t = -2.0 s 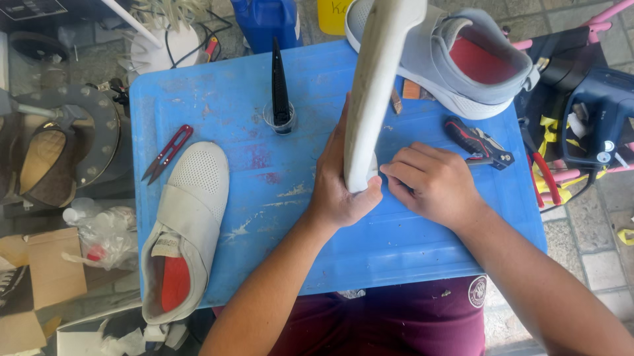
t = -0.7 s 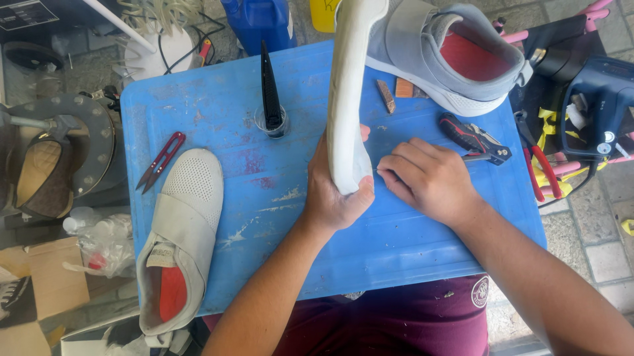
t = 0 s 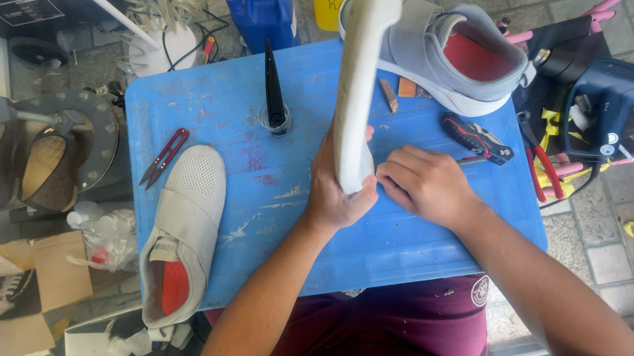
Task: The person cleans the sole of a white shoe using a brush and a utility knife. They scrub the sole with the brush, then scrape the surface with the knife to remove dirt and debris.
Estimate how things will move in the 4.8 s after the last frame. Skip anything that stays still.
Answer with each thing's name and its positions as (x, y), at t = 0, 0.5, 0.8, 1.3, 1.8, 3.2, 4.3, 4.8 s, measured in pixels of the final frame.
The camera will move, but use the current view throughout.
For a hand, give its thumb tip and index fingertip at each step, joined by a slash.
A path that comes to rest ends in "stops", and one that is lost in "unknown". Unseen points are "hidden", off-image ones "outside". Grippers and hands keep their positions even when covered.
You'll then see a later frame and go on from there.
white shoe sole: (357, 91) (357, 91) (347, 91) (345, 93) (318, 114) (295, 201) (315, 204) (320, 210)
slim red and grey utility knife: (431, 168) (433, 162) (432, 166) (431, 174) (430, 169) (431, 151) (422, 156) (427, 144)
left hand: (371, 174)/(364, 123) (372, 175)/(365, 129) (373, 176)/(362, 129) (371, 175)/(359, 126) (364, 182)/(347, 126) (368, 203)/(338, 130) (359, 186)/(343, 136) (354, 176)/(349, 140)
right hand: (383, 182)/(386, 176) (384, 170)/(385, 163) (385, 173)/(386, 166) (386, 188)/(387, 183) (391, 186)/(382, 174) (388, 159)/(386, 147) (383, 164)/(375, 152) (387, 152)/(384, 140)

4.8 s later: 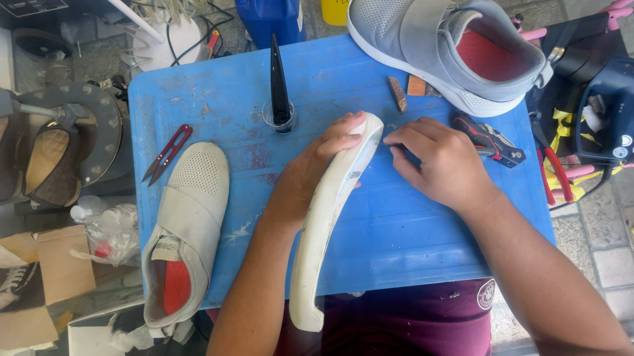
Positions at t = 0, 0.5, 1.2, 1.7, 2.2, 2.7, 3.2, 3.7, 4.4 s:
white shoe sole: (325, 213) (333, 209) (334, 198) (333, 195) (334, 197) (331, 191) (336, 193) (328, 188) (373, 174)
slim red and grey utility knife: (436, 146) (430, 143) (430, 146) (432, 149) (431, 149) (431, 149) (430, 150) (429, 150) (478, 142)
left hand: (360, 177)/(356, 142) (370, 179)/(359, 136) (364, 181)/(357, 128) (366, 186)/(357, 130) (367, 181)/(357, 129) (370, 183)/(357, 123) (368, 184)/(359, 125) (369, 186)/(353, 124) (346, 258)/(397, 215)
right hand: (394, 154)/(392, 142) (392, 151)/(383, 138) (390, 151)/(384, 141) (390, 155)/(381, 143) (390, 141)/(383, 131) (387, 155)/(378, 142) (392, 139)/(383, 130) (387, 152)/(379, 143) (457, 126)/(468, 122)

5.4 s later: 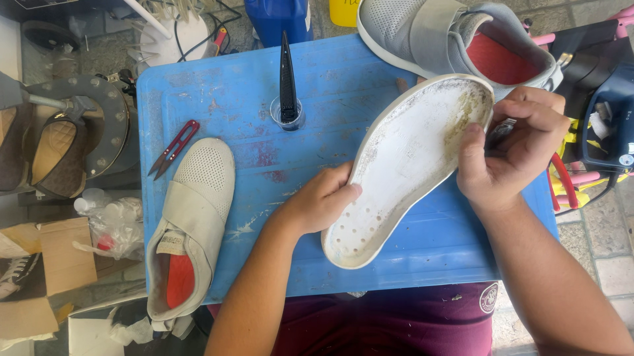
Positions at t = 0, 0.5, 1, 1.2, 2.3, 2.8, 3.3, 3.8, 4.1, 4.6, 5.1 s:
white shoe sole: (406, 163) (386, 137) (296, 174) (318, 192) (327, 231) (334, 231) (335, 234) (336, 234) (334, 233) (331, 235) (283, 229)
slim red and grey utility knife: (500, 133) (479, 138) (448, 167) (440, 171) (398, 160) (389, 149) (401, 152) (392, 179) (389, 179) (396, 171) (378, 193)
left hand: (360, 186)/(376, 173) (344, 151)/(342, 143) (317, 191)/(311, 161) (349, 222)/(347, 191) (337, 154)/(349, 110) (345, 149)/(351, 117) (347, 151)/(352, 123) (346, 147)/(351, 120) (345, 148)/(350, 121) (334, 153)/(339, 121) (247, 153)/(250, 113)
right hand: (474, 125)/(512, 113) (454, 146)/(504, 114) (419, 153)/(449, 126) (415, 151)/(430, 136) (397, 154)/(397, 143) (373, 152)/(373, 139) (372, 154)/(376, 145) (367, 181)/(368, 170) (362, 178)/(365, 168) (373, 170)/(378, 162) (313, 93)/(325, 72)

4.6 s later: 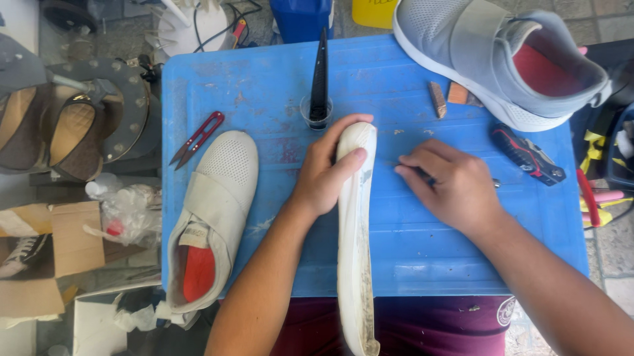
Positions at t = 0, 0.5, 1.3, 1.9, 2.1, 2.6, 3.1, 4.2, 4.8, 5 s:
white shoe sole: (355, 235) (307, 226) (312, 220) stops
slim red and grey utility knife: (442, 174) (423, 192) stops
black brush: (320, 77) (320, 77) (364, 122) (345, 144) (349, 170) (343, 142) (367, 189) (340, 153) (371, 225) (383, 259)
left hand: (364, 151)/(370, 119) (276, 147)/(281, 105) (283, 140)/(288, 106) (285, 139)/(292, 112) stops
right hand: (400, 172)/(406, 164) (344, 89)/(356, 69) (375, 112)/(384, 116) (354, 143)/(358, 151) (355, 165)/(359, 173) (345, 137)/(351, 145) (373, 188)/(380, 195) (344, 150)/(349, 157) (378, 227)/(382, 237) (387, 259)/(400, 271)

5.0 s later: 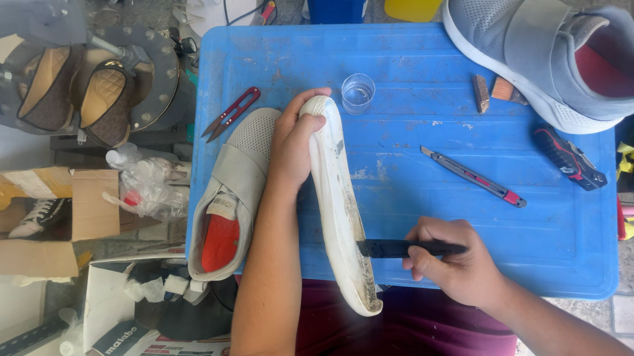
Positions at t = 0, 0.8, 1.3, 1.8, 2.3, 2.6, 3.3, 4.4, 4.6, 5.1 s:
white shoe sole: (338, 206) (339, 187) (336, 175) (330, 174) (330, 175) (328, 172) (325, 170) (326, 165) (327, 166) (340, 192)
black brush: (411, 248) (397, 79) (426, 116) (431, 241) (420, 217) (424, 241) (390, 80) (427, 205) (408, 180) (397, 103)
left hand: (318, 120)/(329, 92) (293, 112)/(291, 67) (294, 100)/(287, 65) (294, 104)/(281, 61) (293, 109)/(282, 61) (293, 116)/(281, 64) (280, 117)/(275, 64) (280, 117)/(275, 60) (283, 111)/(278, 60) (318, 107)/(328, 73)
right hand: (412, 249)/(425, 262) (395, 77)/(396, 89) (431, 115)/(437, 126) (433, 242)/(439, 253) (418, 221)/(429, 234) (426, 244)/(435, 258) (384, 71)/(392, 92) (423, 211)/(433, 213) (405, 188)/(415, 188) (396, 104)/(410, 112)

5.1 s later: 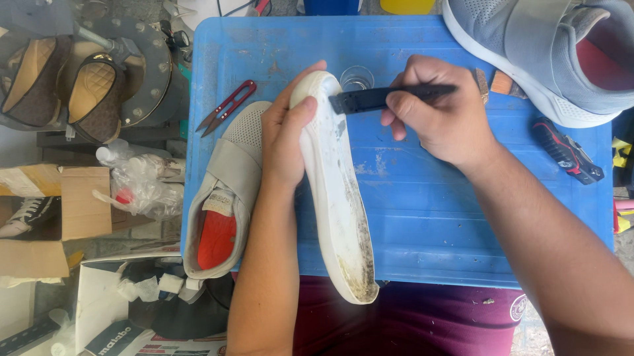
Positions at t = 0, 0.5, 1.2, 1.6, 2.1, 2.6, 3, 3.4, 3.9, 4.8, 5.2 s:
white shoe sole: (335, 188) (341, 192) (342, 195) (343, 197) (344, 214) (369, 227) (390, 214) (392, 219) (393, 217) (399, 214) (399, 214)
slim red and grey utility knife: (471, 170) (471, 170) (471, 170) (471, 170) (471, 170) (476, 175) (489, 158) (485, 157) (484, 153) (504, 149) (502, 147)
black brush: (391, 97) (416, 88) (388, 122) (417, 92) (382, 71) (382, 78) stops
left hand: (311, 102)/(320, 67) (322, 102)/(326, 77) (325, 101)/(326, 80) (324, 103)/(326, 85) (331, 114)/(336, 102) (389, 130)/(389, 118) (413, 111)/(413, 105) (408, 114)/(412, 103) (409, 110)/(412, 104) (421, 122)/(422, 108) (421, 119)/(420, 107)
right hand: (390, 98)/(404, 107) (420, 85)/(427, 103) (387, 127)/(399, 141) (421, 91)/(431, 106) (380, 63)/(390, 74) (450, 181)/(453, 159) (451, 160)/(443, 147) (432, 156)/(433, 145) (429, 155)/(433, 145) (430, 163)/(434, 156) (429, 160)/(434, 153)

